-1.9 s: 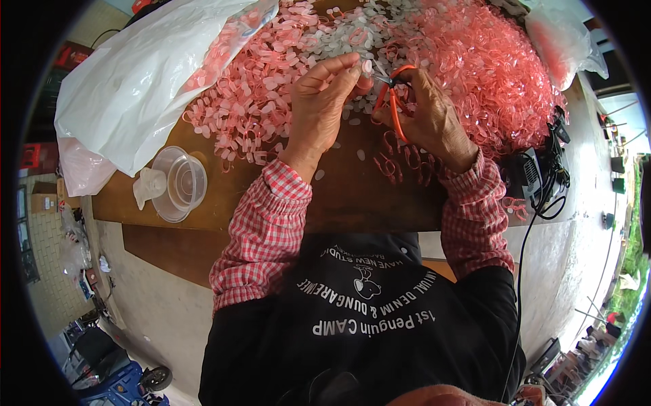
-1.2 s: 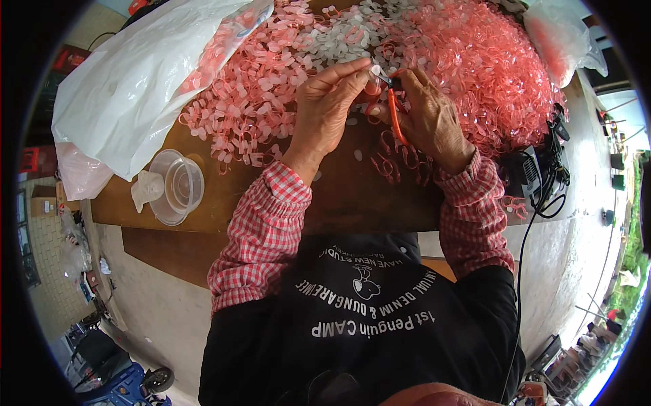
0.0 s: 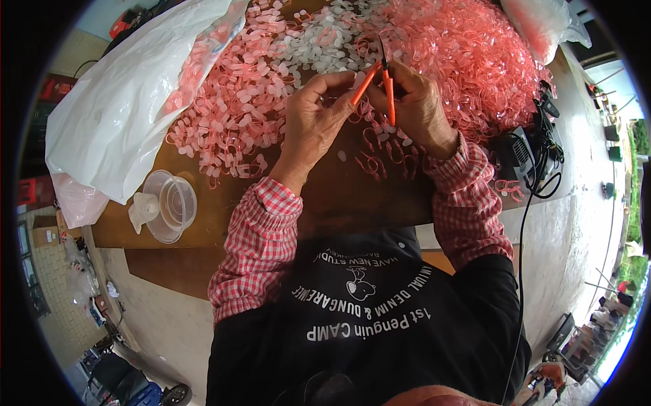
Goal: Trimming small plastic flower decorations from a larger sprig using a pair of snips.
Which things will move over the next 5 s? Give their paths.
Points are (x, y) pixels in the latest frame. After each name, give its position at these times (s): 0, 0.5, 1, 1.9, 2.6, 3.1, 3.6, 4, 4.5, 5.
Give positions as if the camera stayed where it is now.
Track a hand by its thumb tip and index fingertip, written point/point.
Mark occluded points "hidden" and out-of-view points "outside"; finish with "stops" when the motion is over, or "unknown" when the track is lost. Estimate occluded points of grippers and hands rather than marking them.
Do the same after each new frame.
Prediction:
orange-handled snips: (384, 73) (430, 57) (365, 85) (364, 87) (364, 90) (384, 71) (383, 73) (410, 66) (393, 72) (380, 76)
pink plastic sprig with white tabs: (360, 82) (359, 82) (338, 70) (341, 75) (342, 76) (359, 81) (364, 89) hidden hidden hidden
left hand: (356, 94)/(356, 77) (360, 95)/(360, 88) (342, 83)/(336, 80) (345, 87)/(338, 90) (343, 90)/(336, 89) (348, 87)/(349, 87) (360, 92)/(350, 96) (326, 80)/(310, 72) (281, 74)/(279, 68) (282, 59)/(278, 52)
right hand: (367, 88)/(368, 75) (401, 61)/(398, 66) (368, 101)/(377, 80) (366, 98)/(378, 81) (367, 102)/(378, 89) (363, 89)/(365, 75) (371, 90)/(370, 82) (401, 72)/(418, 72) (388, 81)/(414, 80) (381, 83)/(403, 79)

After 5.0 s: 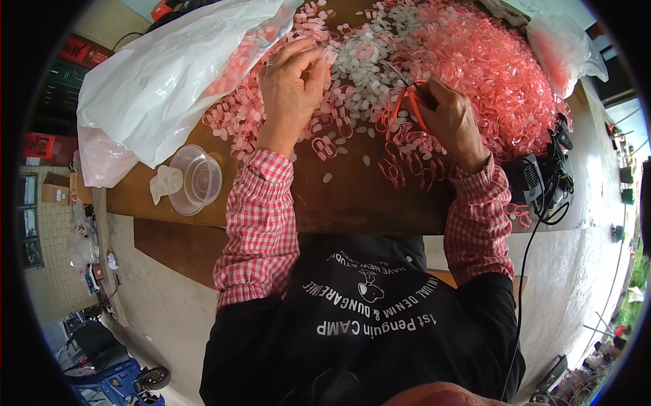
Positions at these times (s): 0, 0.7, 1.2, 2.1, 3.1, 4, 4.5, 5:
orange-handled snips: (410, 93) (398, 94) (395, 99) (391, 109) (404, 93) (396, 98) (393, 100) (407, 99)
pink plastic sprig with white tabs: (329, 55) (364, 81) (372, 87) (365, 86) (386, 96) (372, 79) (374, 82) (366, 81)
left hand: (325, 65)/(321, 58) (357, 78)/(361, 72) (370, 89)/(373, 90) (363, 87)/(367, 87) (381, 105)/(385, 91) (377, 94)/(373, 91) (377, 95)/(374, 94) (367, 94)/(365, 92)
right hand: (410, 99)/(430, 99) (399, 109)/(404, 80) (400, 112)/(402, 86) (394, 118)/(406, 111) (394, 101)/(399, 86) (396, 112)/(405, 91) (394, 109)/(404, 94) (400, 102)/(413, 106)

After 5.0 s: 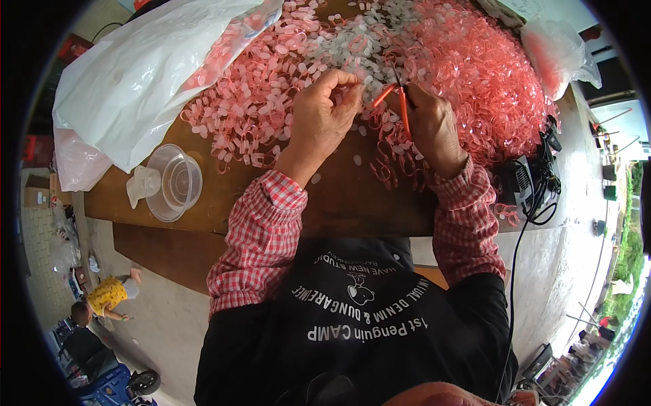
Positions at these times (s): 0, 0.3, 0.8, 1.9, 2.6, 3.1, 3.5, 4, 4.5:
orange-handled snips: (400, 95) (405, 89) (407, 86) (415, 93) (385, 95) stops
pink plastic sprig with white tabs: (359, 75) (382, 91) (379, 99) (384, 100) (360, 76) stops
left hand: (359, 89)/(357, 87) (371, 98)/(375, 94) (369, 100)/(368, 99) (371, 102)/(377, 92) (361, 87)/(358, 84) (370, 95)/(368, 93) (370, 101)/(363, 98) stops
right hand: (392, 98)/(406, 102) (385, 100)/(385, 83) (396, 94)/(400, 90) (388, 106)/(387, 92) (388, 109)/(395, 88) (387, 106)/(396, 89) (386, 111)/(395, 93) (383, 111)/(394, 99) (386, 107)/(397, 94)

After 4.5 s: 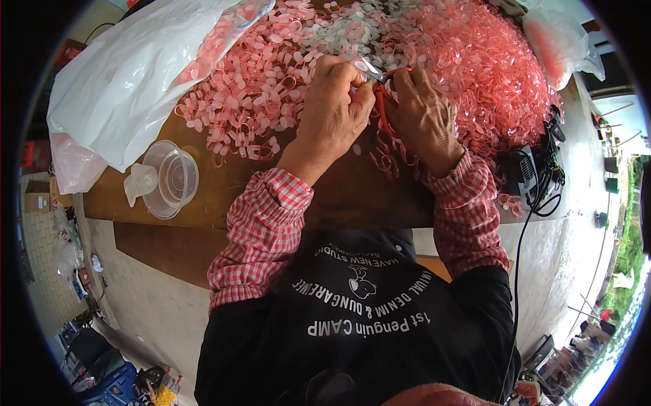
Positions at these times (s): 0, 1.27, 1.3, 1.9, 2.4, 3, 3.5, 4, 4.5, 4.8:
orange-handled snips: (384, 85) (405, 78) (401, 78) (451, 65) (401, 78) (411, 76) (403, 80) (392, 90) (386, 92) (386, 93)
pink plastic sprig with white tabs: (359, 67) (379, 86) (379, 86) hidden hidden hidden hidden hidden hidden hidden
pink plastic sprig with white tabs: hidden hidden hidden (352, 77) (386, 97) (393, 101) (372, 84) (371, 76) (363, 77) (362, 78)
left hand: (366, 87)/(358, 82) (373, 90)/(366, 86) (373, 92)/(365, 87) (356, 78)/(351, 85) (376, 87)/(384, 86) (378, 94)/(387, 90) (361, 77)/(371, 84) (369, 83)/(372, 83) (359, 81)/(364, 82) (358, 84)/(364, 92)
right hand: (387, 95)/(398, 82) (381, 94)/(382, 79) (381, 94)/(382, 81) (423, 72)/(419, 70) (387, 89)/(389, 83) (396, 84)/(400, 84) (399, 94)/(409, 72) (386, 110)/(398, 79) (389, 104)/(394, 77) (390, 105)/(394, 78)

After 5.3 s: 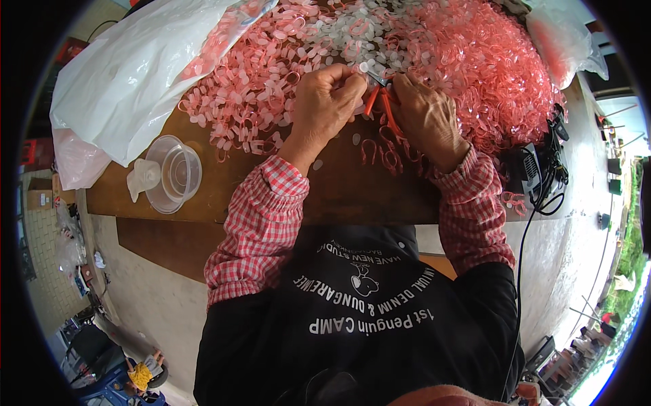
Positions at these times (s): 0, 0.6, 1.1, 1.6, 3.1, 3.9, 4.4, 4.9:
orange-handled snips: (386, 92) (410, 75) (412, 70) (384, 87) (394, 85) stops
pink plastic sprig with white tabs: (362, 71) (382, 82) (388, 99) (348, 65) (373, 67) stops
left hand: (364, 79)/(367, 87) (376, 88)/(372, 86) (383, 101)/(378, 96) (345, 63)/(351, 54) (370, 81)/(367, 76) (360, 75)/(360, 67) stops
right hand: (390, 96)/(399, 86) (385, 92)/(385, 69) (399, 77)/(405, 77) (362, 104)/(371, 86) (393, 101)/(408, 81) (395, 95)/(411, 83) (394, 92)/(413, 89) (390, 92)/(412, 92)

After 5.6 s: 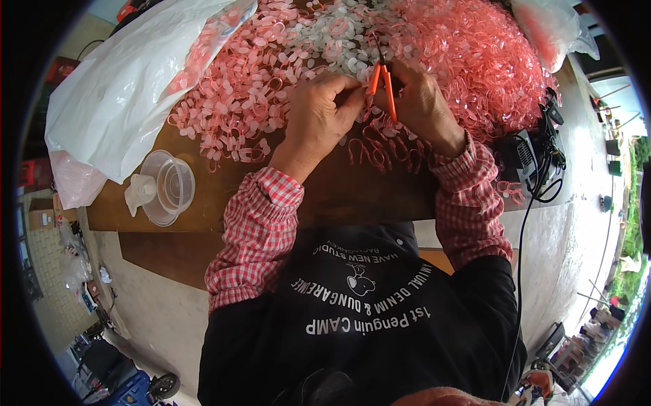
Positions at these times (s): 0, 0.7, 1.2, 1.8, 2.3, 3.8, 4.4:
orange-handled snips: (382, 75) (377, 75) (370, 79) (369, 81) (389, 73) (433, 47) (449, 50)
pink plastic sprig with white tabs: (366, 81) (355, 87) (341, 80) (346, 85) (364, 80) hidden hidden
left hand: (358, 93)/(357, 87) (342, 75)/(351, 69) (328, 69)/(340, 66) (335, 71)/(340, 66) (353, 88)/(353, 80) (399, 146)/(393, 91) (430, 60)/(429, 40)
right hand: (371, 90)/(377, 77) (377, 87)/(390, 73) (373, 94)/(381, 70) (374, 91)/(379, 77) (366, 87)/(371, 77) (430, 53)/(445, 57) (439, 55)/(449, 51)

